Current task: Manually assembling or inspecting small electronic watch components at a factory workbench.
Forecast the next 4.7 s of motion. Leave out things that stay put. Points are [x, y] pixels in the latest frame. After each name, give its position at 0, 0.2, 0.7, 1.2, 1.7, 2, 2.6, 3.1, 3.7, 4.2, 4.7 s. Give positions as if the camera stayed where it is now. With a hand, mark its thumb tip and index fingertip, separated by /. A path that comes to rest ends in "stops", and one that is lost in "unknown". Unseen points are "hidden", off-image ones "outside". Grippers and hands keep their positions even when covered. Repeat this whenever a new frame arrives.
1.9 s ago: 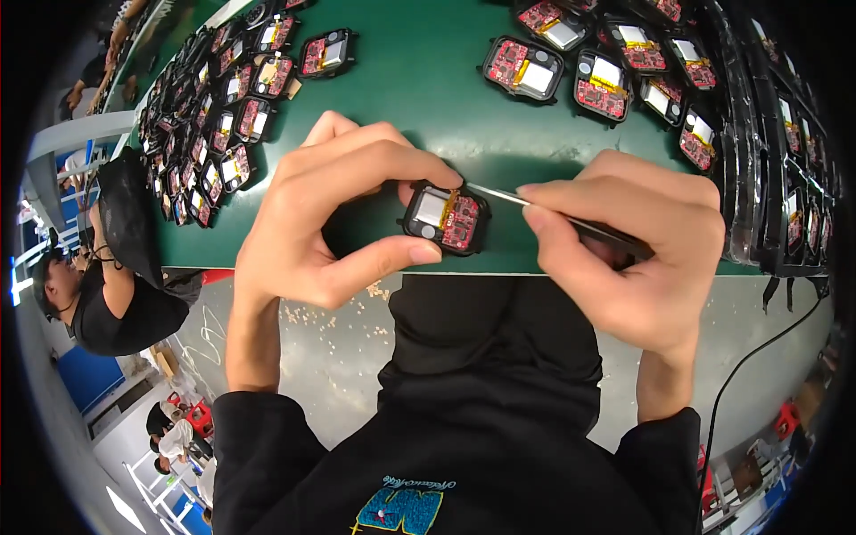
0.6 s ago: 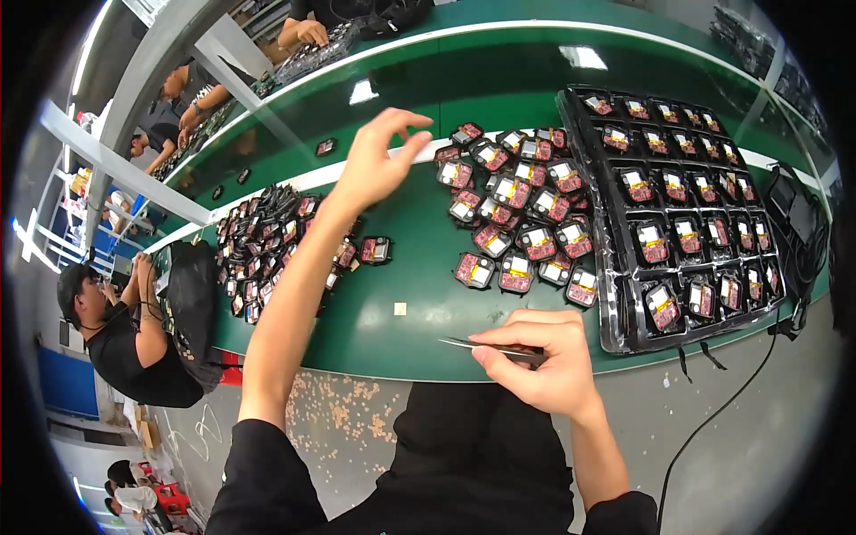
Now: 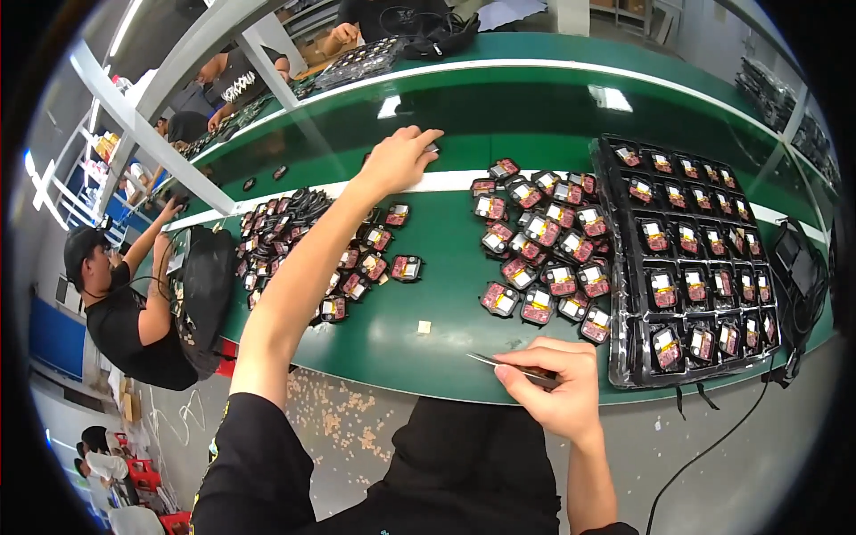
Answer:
metal tweezers: [514, 369] [513, 368] [516, 364] [520, 365] [520, 348] [520, 341] [489, 377] [490, 373] [476, 368] [487, 380] [488, 385]
black watch case with red circuit board: [368, 158] [370, 161] [374, 169] [393, 258] [431, 346] [437, 351] [443, 370] [442, 368] [443, 368] [437, 374] [439, 379]
left hand: [431, 154]/[433, 137] [387, 159]/[391, 147] [376, 179]/[382, 165] [393, 275]/[414, 243] [440, 380]/[438, 325] [427, 385]/[431, 326] [435, 403]/[439, 347] [434, 405]/[438, 345] [432, 403]/[435, 345] [425, 413]/[434, 352] [431, 412]/[434, 360]
right hand: [501, 369]/[498, 358] [502, 369]/[500, 357] [504, 363]/[501, 352] [510, 363]/[507, 352] [520, 348]/[518, 338] [523, 347]/[522, 333] [489, 376]/[482, 364] [489, 374]/[481, 361] [486, 374]/[474, 357] [488, 381]/[480, 368] [485, 385]/[476, 373]

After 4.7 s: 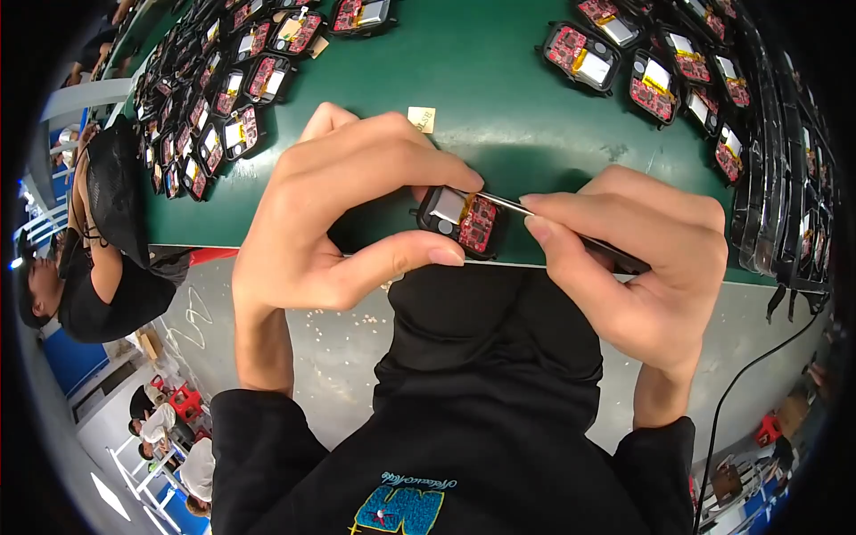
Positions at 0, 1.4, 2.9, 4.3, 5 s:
metal tweezers: [562, 230] [596, 219] [602, 197] [547, 179] [577, 201]
black watch case with red circuit board: [460, 219] [587, 42] hidden hidden hidden
black watch case with red circuit board: hidden hidden [480, 150] [481, 169] [471, 184]
left hand: [454, 290]/[443, 179] [562, 74]/[596, 4] [456, 204]/[483, 109] [461, 237]/[474, 124] [450, 267]/[461, 137]
right hand: [552, 227]/[538, 206] [573, 210]/[572, 191] [590, 202]/[592, 172] [563, 198]/[555, 162] [573, 204]/[564, 174]

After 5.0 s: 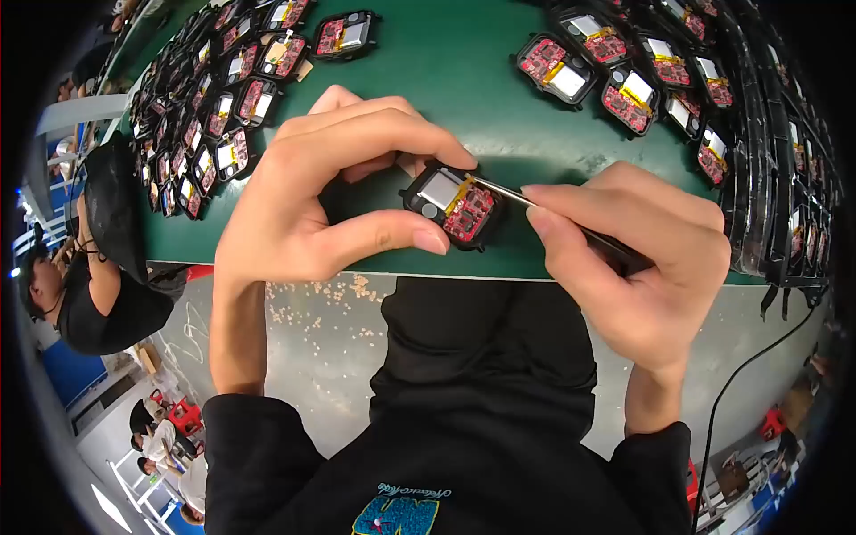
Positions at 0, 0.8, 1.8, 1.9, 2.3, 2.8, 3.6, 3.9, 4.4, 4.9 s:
metal tweezers: [555, 217] [552, 226] [566, 215] [573, 222] [576, 217] [570, 219] [567, 214] [563, 212] [568, 206] [576, 185]
black watch case with red circuit board: [453, 205] [448, 216] [453, 204] [448, 198] outside hidden hidden hidden hidden hidden
left hand: [435, 284]/[443, 159] [441, 288]/[441, 178] [440, 249]/[450, 162] [438, 243]/[448, 157] outside outside outside outside outside [431, 178]/[429, 108]
right hand: [552, 219]/[541, 191] [549, 227]/[534, 209] [559, 213]/[563, 192] [561, 216]/[562, 194] [555, 212]/[555, 187] [548, 217]/[547, 191] [542, 211]/[543, 181] [538, 208]/[540, 183] [555, 205]/[555, 183] [555, 185]/[558, 164]

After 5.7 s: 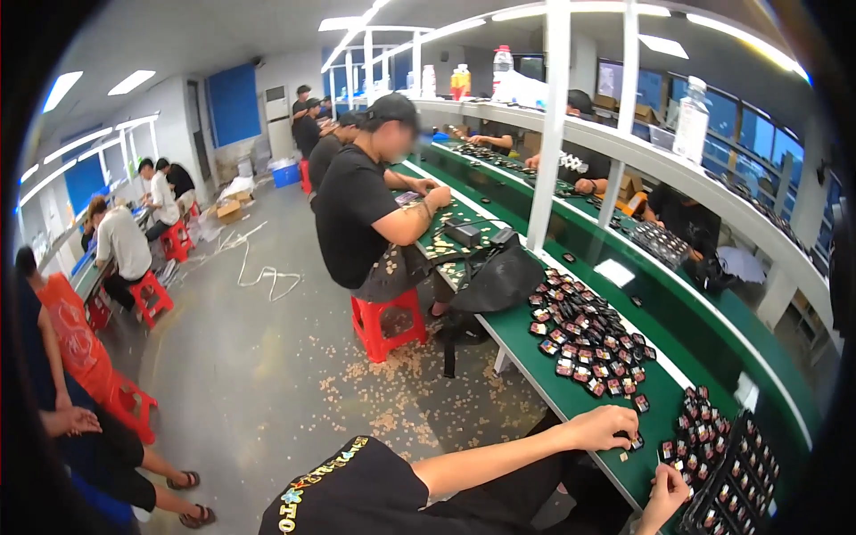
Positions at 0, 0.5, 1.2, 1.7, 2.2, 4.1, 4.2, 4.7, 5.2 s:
metal tweezers: [662, 465] [657, 472] [650, 487] [650, 482] [651, 483] [648, 472] [648, 472] [642, 475] [640, 471]
black watch case with red circuit board: [634, 441] [633, 450] [625, 452] [625, 452] [625, 452] [613, 465] stops
left hand: [627, 447]/[629, 439] [625, 450]/[625, 448] [544, 412]/[560, 407] [246, 412]/[322, 507] [328, 365]/[348, 379] [604, 469]/[627, 445] stops
right hand: [663, 468]/[660, 469] [657, 478]/[655, 478] [648, 487]/[650, 484] [647, 484]/[649, 480] [645, 478]/[646, 475] [647, 475]/[651, 466] [646, 476]/[650, 466] [638, 475]/[642, 466] [639, 476]/[646, 463]

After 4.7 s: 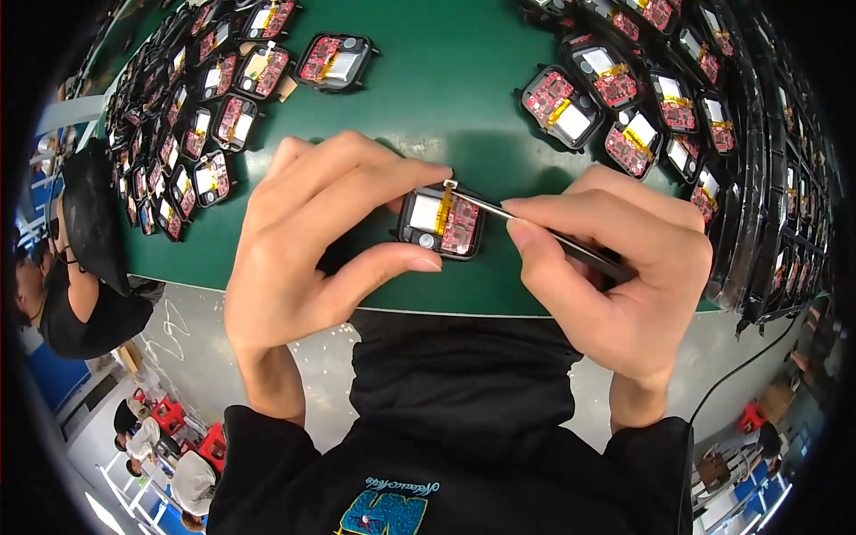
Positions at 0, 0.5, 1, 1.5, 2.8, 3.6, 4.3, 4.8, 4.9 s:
metal tweezers: [542, 233] [527, 223] [531, 238] [533, 243] [545, 240] [571, 244] [559, 232] [567, 212] [569, 214]
black watch case with red circuit board: [443, 222] [439, 216] [435, 232] [430, 239] [429, 225] outside hidden hidden hidden
left hand: [426, 281]/[416, 174] [432, 277]/[416, 165] [426, 304]/[407, 179] [428, 303]/[412, 188] [419, 285]/[414, 185] [401, 23]/outside unknown
right hand: [530, 233]/[518, 208] [535, 227]/[524, 196] [534, 237]/[516, 204] [535, 243]/[511, 218] [535, 234]/[523, 212] [545, 235]/[547, 206] [532, 225]/[531, 198] [542, 208]/[542, 178] [544, 206]/[545, 176]

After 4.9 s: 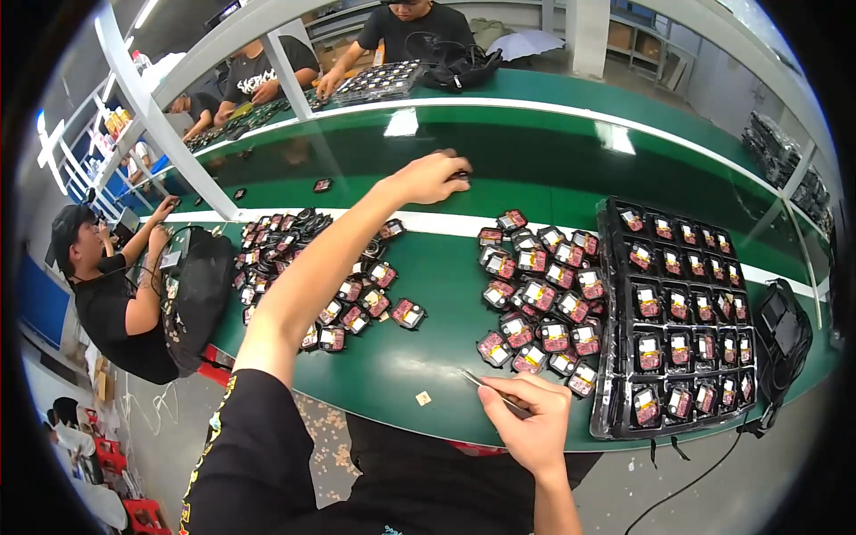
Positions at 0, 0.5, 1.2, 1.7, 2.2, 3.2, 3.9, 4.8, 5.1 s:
metal tweezers: [496, 393] [494, 394] [496, 393] [504, 392] [498, 384] [483, 406] [470, 400] [477, 412] [477, 413]
black watch case with red circuit board: [459, 175] [385, 191] hidden hidden hidden hidden hidden hidden hidden
black watch case with red circuit board: hidden hidden [291, 254] [304, 322] [417, 374] [437, 399] [437, 397] [430, 404] [429, 407]
left hand: [465, 188]/[465, 172] [390, 197]/[390, 181] [288, 268]/[297, 240] [318, 326]/[322, 286] [407, 407]/[420, 355] [428, 430]/[437, 378] [430, 433]/[434, 375] [414, 440]/[428, 385] [419, 440]/[429, 389]
right hand: [484, 389]/[486, 376] [483, 392]/[484, 379] [486, 392]/[487, 379] [496, 391]/[498, 378] [496, 387]/[498, 373] [482, 405]/[478, 397] [480, 406]/[472, 388] [476, 409]/[467, 398] [475, 410]/[466, 399]

